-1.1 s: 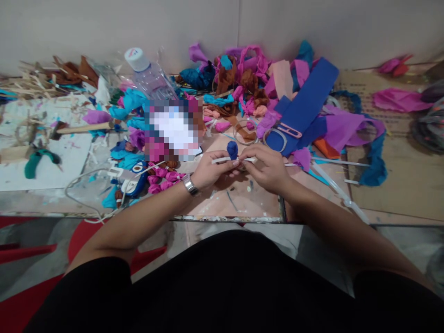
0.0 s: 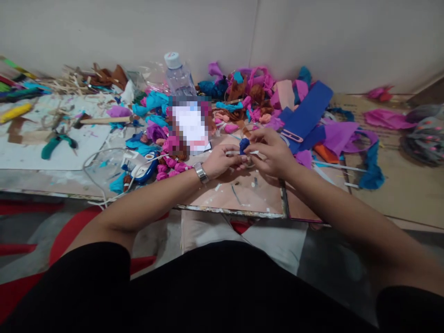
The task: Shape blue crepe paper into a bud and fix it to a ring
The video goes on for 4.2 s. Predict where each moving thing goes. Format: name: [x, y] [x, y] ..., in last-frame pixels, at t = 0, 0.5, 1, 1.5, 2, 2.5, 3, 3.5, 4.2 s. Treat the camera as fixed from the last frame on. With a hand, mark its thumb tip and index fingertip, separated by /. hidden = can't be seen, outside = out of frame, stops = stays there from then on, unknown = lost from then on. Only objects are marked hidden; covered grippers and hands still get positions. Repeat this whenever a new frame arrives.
blue crepe paper bud: [244, 145] [245, 151] [246, 157] [247, 162] [247, 163] [247, 162] [249, 164] [249, 158] [250, 150]
left hand: [252, 159]/[245, 158] [250, 167]/[248, 166] [250, 170]/[245, 157] [254, 170]/[248, 165] [252, 171]/[247, 166] [252, 171]/[245, 161] [252, 162]/[246, 158] [253, 167]/[249, 168] [253, 161]/[247, 160]
right hand: [248, 156]/[244, 154] [247, 166]/[238, 165] [247, 166]/[240, 166] [253, 160]/[247, 161] [253, 163]/[246, 165] [253, 159]/[244, 161] [253, 159]/[244, 160] [250, 163]/[245, 163] [251, 160]/[247, 159]

